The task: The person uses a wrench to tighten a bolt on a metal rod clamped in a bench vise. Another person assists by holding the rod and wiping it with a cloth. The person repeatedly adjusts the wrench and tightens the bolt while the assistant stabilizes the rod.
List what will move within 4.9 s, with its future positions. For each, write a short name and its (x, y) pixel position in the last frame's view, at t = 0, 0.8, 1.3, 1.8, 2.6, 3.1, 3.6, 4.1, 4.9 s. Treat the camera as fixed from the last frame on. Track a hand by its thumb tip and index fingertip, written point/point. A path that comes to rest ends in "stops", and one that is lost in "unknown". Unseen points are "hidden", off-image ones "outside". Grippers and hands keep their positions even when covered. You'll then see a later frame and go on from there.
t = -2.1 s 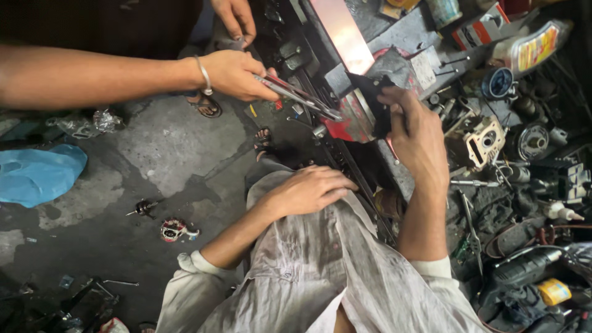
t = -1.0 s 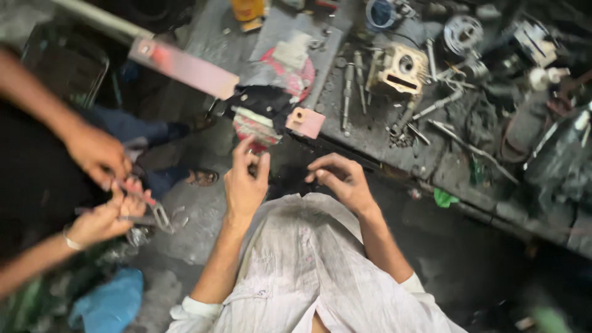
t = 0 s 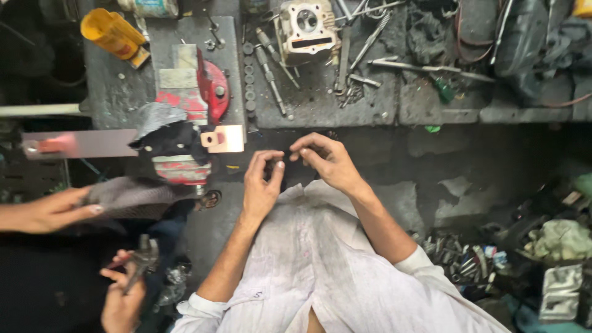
long steel tap wrench: (431, 68) (431, 68) (431, 68) (423, 79) (358, 71) (345, 83) (347, 83) (356, 89) (320, 101)
small steel threading tap: hidden hidden hidden hidden (349, 106) (336, 97) (347, 96) (346, 98) hidden
left hand: (281, 162)/(280, 153) (354, 149)/(351, 142) (353, 142)/(345, 139) (355, 106)/(351, 98) (354, 108)/(349, 94) (339, 103)/(331, 92) (350, 110)/(343, 97) (345, 122)/(340, 103) (324, 101)/(314, 82)
right hand: (302, 151)/(295, 148) (366, 106)/(374, 96) (383, 98)/(380, 94) (443, 83)/(441, 74) (379, 92)/(368, 79) (355, 101)/(353, 88) (360, 101)/(359, 90) (368, 105)/(369, 95) (351, 124)/(339, 101)

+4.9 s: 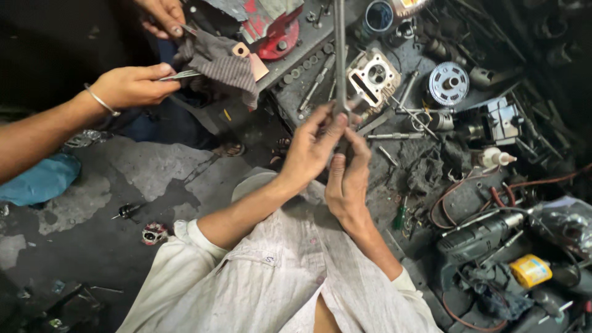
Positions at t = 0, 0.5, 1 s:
long steel tap wrench: (341, 116) (242, 87) (221, 53)
left hand: (343, 119)/(351, 105) (234, 88)/(252, 92) (227, 22)/(241, 34)
right hand: (340, 157)/(350, 135) (333, 165)/(340, 146) (313, 151)/(308, 141)

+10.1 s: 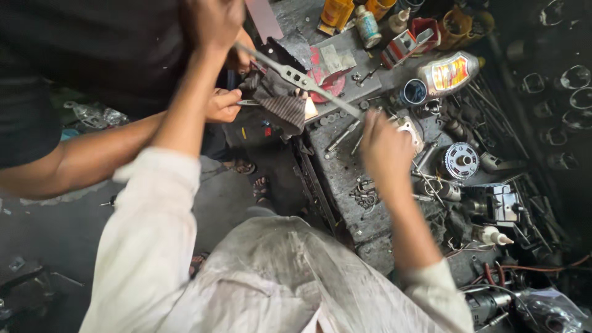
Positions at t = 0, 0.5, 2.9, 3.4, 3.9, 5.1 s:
long steel tap wrench: (295, 77) (306, 88) (309, 71) (312, 78) hidden (302, 89)
right hand: (370, 116)/(374, 128) (333, 113)/(334, 112) (339, 100)/(343, 98) (371, 25)/(381, 37) (207, 233)/(205, 224) (370, 108)/(360, 107)

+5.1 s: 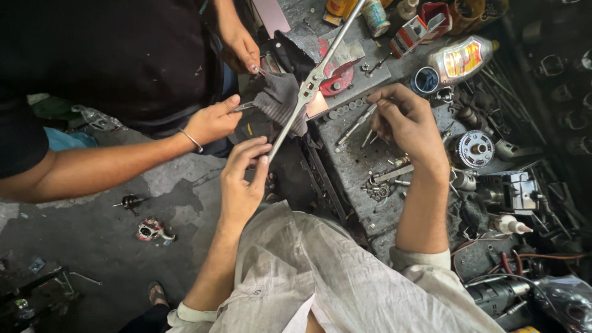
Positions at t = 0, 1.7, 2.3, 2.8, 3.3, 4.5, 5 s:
long steel tap wrench: (311, 85) (310, 84) (310, 83) (308, 78) (308, 80) (301, 66) (302, 63)
left hand: (265, 157)/(268, 146) (275, 155)/(280, 148) (273, 151)/(283, 141) (273, 148)/(281, 138) (281, 143)/(290, 136) unknown
right hand: (382, 101)/(372, 101) (390, 110)/(381, 109) (390, 80)/(384, 75) unknown

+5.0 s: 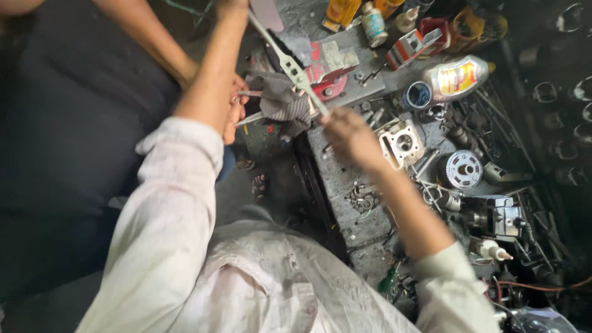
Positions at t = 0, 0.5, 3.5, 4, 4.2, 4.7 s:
long steel tap wrench: (293, 70) (299, 78) (285, 72) (297, 77) (293, 92) (297, 68)
right hand: (327, 120)/(327, 120) (329, 107)/(319, 117) (324, 113)/(322, 115) (272, 121)/(263, 120) (339, 85)/(332, 88) (320, 42)/(336, 8)

